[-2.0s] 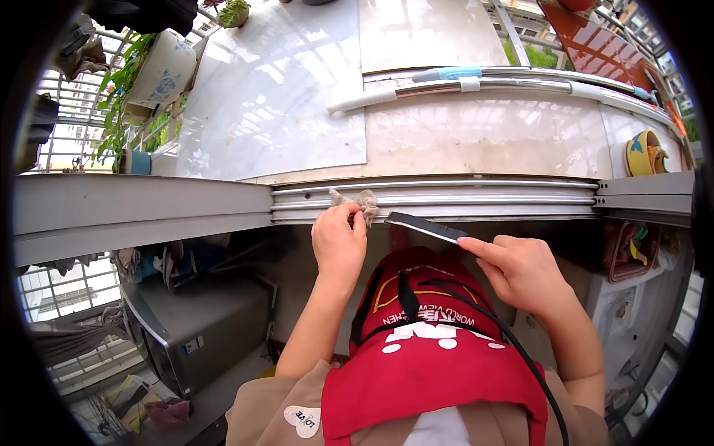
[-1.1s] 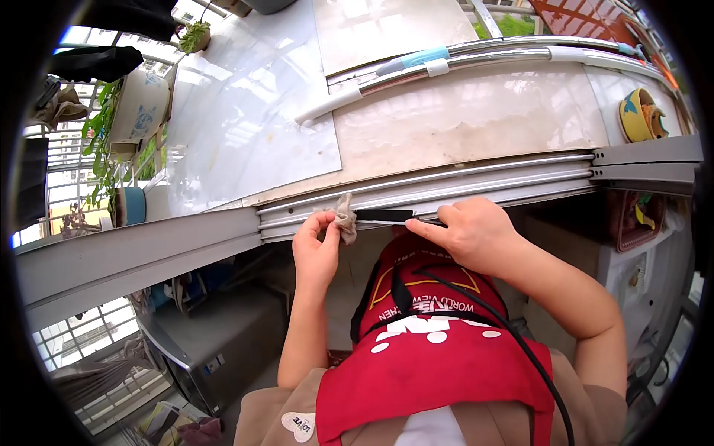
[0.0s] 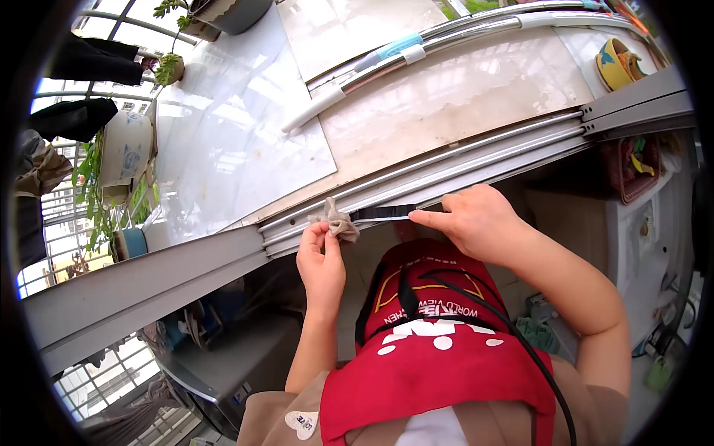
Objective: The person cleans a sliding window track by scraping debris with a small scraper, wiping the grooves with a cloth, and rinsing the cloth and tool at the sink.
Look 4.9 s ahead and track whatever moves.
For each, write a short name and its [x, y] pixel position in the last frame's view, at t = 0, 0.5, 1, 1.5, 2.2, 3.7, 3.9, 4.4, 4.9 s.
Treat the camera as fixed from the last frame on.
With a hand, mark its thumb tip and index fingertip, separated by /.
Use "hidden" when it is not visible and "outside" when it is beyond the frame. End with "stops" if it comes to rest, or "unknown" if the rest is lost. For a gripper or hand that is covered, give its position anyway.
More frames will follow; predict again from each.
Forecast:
small gray-white cloth: [336, 222] [325, 233] [453, 219] [668, 314] hidden [636, 304] [634, 302] [631, 296] hidden
narrow black scraper brush: [404, 214] [392, 225] [520, 251] [655, 353] [636, 345] [634, 307] [631, 308] [626, 314] [635, 303]
left hand: [330, 229]/[333, 225] [320, 235]/[324, 235] [444, 220]/[446, 213] [671, 310]/[670, 310] [668, 278]/[673, 273] [631, 316]/[634, 315] [638, 295]/[638, 288] [631, 287]/[629, 288] [632, 297]/[626, 304]
right hand: [448, 225]/[422, 216] [435, 235]/[407, 229] [552, 284]/[539, 268] [642, 374]/[651, 365] [628, 358]/[632, 352] [635, 303]/[634, 299] [633, 304]/[631, 306] [629, 308]/[625, 310] [637, 302]/[627, 303]

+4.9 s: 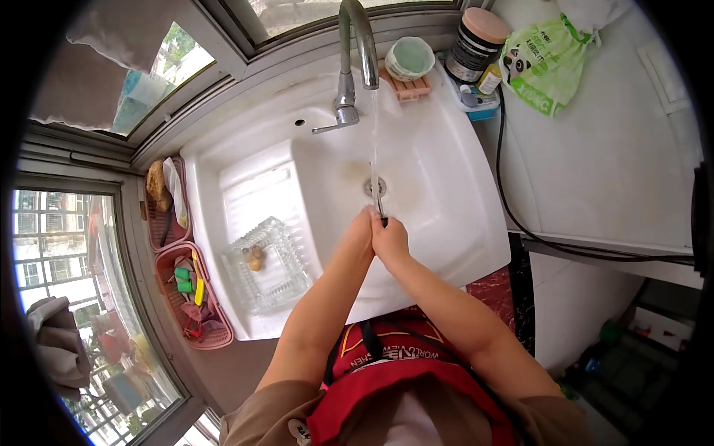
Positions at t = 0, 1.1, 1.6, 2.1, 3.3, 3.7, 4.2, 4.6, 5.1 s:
small gray-white cloth: hidden [362, 211] [332, 118] [360, 215] hidden outside outside outside outside
narrow black scraper brush: [378, 205] [399, 257] [430, 271] [488, 250] [354, 361] outside outside outside outside
chrome faucet lever: [329, 128] [329, 128] [329, 114] [333, 107] [333, 107] [333, 107] hidden hidden hidden
left hand: [375, 200]/[389, 208] [362, 205]/[363, 195] [335, 102]/[339, 106] [344, 209]/[350, 206] [277, 379]/[277, 369] outside outside outside outside
right hand: [371, 213]/[377, 228] [400, 258]/[387, 270] [432, 277]/[417, 285] [485, 247]/[478, 248] [368, 366]/[367, 365] outside outside outside outside

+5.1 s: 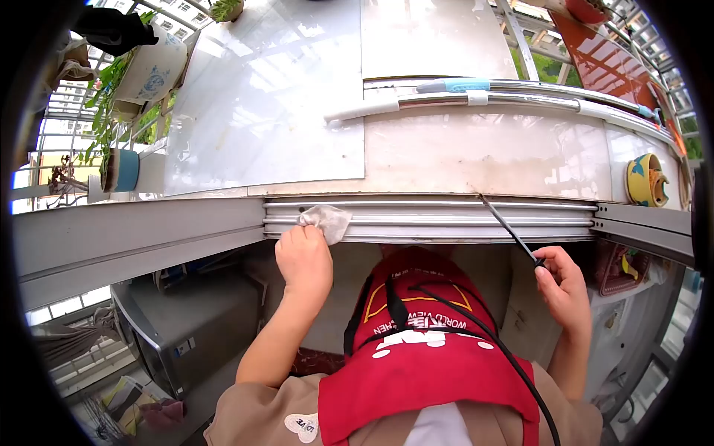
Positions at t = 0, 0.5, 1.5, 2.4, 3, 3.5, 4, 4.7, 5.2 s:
small gray-white cloth: [326, 222] [310, 244] [276, 243] [294, 249] [356, 238] [504, 236] [581, 235] [598, 245] [588, 218]
narrow black scraper brush: [520, 242] [538, 254] [312, 243] [356, 243] [422, 256] [556, 265] [622, 301] [602, 299] [594, 292]
left hand: [332, 234]/[325, 236] [303, 246]/[305, 238] [270, 260]/[267, 258] [278, 265]/[274, 262] [364, 259]/[365, 251] [497, 265]/[509, 254] [570, 257]/[579, 245] [591, 245]/[598, 241] [585, 245]/[592, 236]
right hand: [537, 274]/[535, 260] [550, 281]/[549, 269] [328, 256]/[323, 245] [385, 256]/[381, 246] [458, 276]/[450, 261] [574, 284]/[572, 269] [621, 328]/[624, 315] [600, 323]/[603, 310] [594, 317]/[596, 304]

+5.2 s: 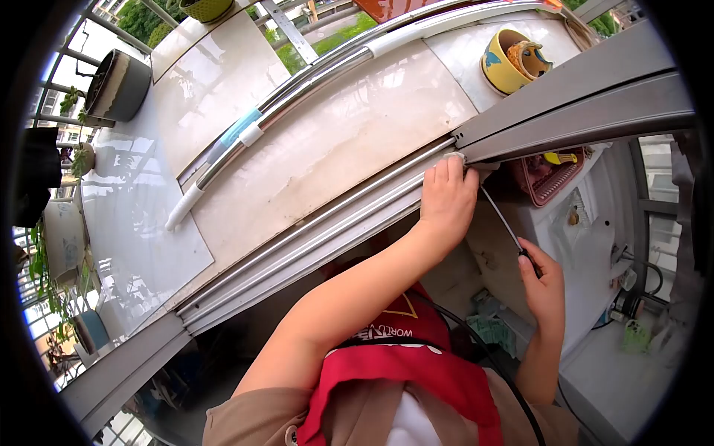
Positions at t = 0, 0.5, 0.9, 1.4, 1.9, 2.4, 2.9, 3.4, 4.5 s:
small gray-white cloth: [456, 159] [461, 181] [445, 178] [383, 218] [351, 255] [258, 300] [205, 334] [204, 317] [536, 296]
narrow black scraper brush: [511, 233] [507, 225] [510, 206] [428, 232] [404, 232] [297, 293] [241, 332] [240, 324] [540, 334]
left hand: [469, 191]/[472, 176] [440, 203]/[450, 188] [431, 214]/[443, 193] [391, 255]/[398, 243] [337, 294]/[338, 277] [258, 317]/[244, 296] [211, 341]/[201, 333] [211, 329]/[195, 313] [520, 315]/[535, 305]
right hand: [524, 260]/[522, 243] [527, 245]/[526, 226] [537, 228]/[529, 210] [461, 246]/[449, 233] [443, 234]/[423, 223] [315, 302]/[306, 291] [267, 335]/[253, 326] [265, 327]/[256, 318] [542, 352]/[547, 335]

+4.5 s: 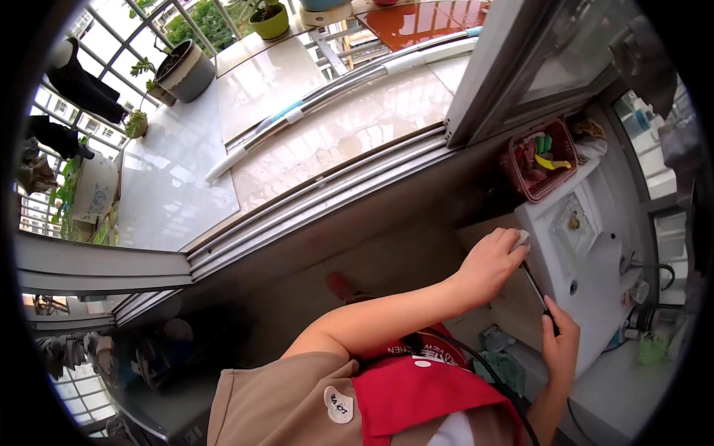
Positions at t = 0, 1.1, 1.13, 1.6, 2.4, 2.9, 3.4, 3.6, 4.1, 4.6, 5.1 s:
small gray-white cloth: [522, 239] [609, 286] [609, 289] [593, 298] [583, 296] [591, 297] [596, 305] [607, 305] [584, 308] [566, 290] [533, 261]
narrow black scraper brush: [540, 295] [599, 359] [599, 354] [598, 312] [589, 308] [595, 306] [601, 312] [612, 313] [607, 320] [607, 331] [625, 300]
left hand: [511, 262]/[523, 248] [614, 274]/[616, 270] [612, 278]/[614, 274] [597, 291]/[594, 289] [592, 283]/[585, 291] [598, 293]/[588, 295] [633, 254]/[627, 255] [612, 279]/[595, 273] [588, 307]/[583, 310] [612, 310]/[600, 312] [612, 287]/[612, 282]
right hand: [546, 316]/[547, 295] [597, 362]/[593, 362] [598, 353]/[593, 355] [597, 304]/[593, 305] [593, 300]/[586, 298] [599, 292]/[594, 292] [601, 303]/[597, 304] [611, 311]/[608, 307] [602, 323]/[600, 318] [596, 342]/[596, 336] [615, 312]/[616, 304]

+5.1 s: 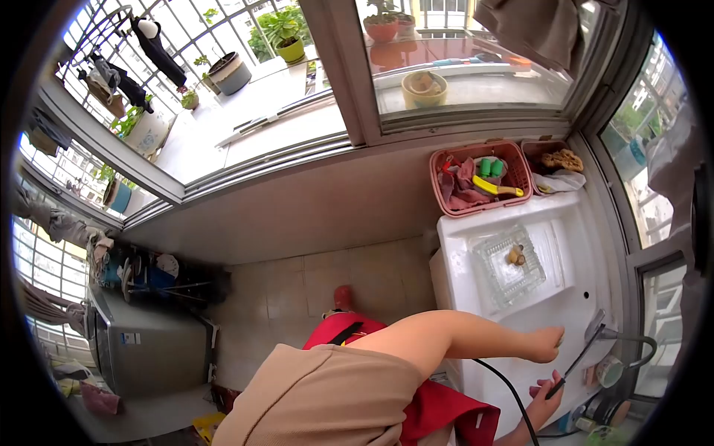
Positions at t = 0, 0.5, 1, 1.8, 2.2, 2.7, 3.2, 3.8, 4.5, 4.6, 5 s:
small gray-white cloth: [415, 264] [331, 182] [325, 131] [329, 141] [309, 147] [319, 141] [242, 166] [190, 186] [259, 161] stops
narrow black scraper brush: [569, 370] [352, 209] [349, 168] [336, 145] [303, 156] [322, 151] [256, 167] [201, 185] [258, 160] [260, 158] [275, 168]
left hand: [553, 348]/[556, 342] [335, 184]/[334, 170] [324, 138]/[332, 115] [319, 143]/[334, 124] [290, 168]/[294, 164] [294, 171]/[300, 161] [233, 182]/[233, 175] [194, 192]/[190, 187] [250, 174]/[252, 164] [251, 175]/[254, 165] [255, 168]/[258, 161]
right hand: [550, 381]/[555, 372] [348, 229]/[361, 220] [346, 183]/[356, 177] [339, 157]/[339, 146] [299, 172]/[303, 160] [319, 166]/[324, 151] [268, 170]/[258, 167] [210, 191]/[202, 186] [267, 161]/[260, 157] [267, 158]/[263, 154] [278, 168]/[280, 170]

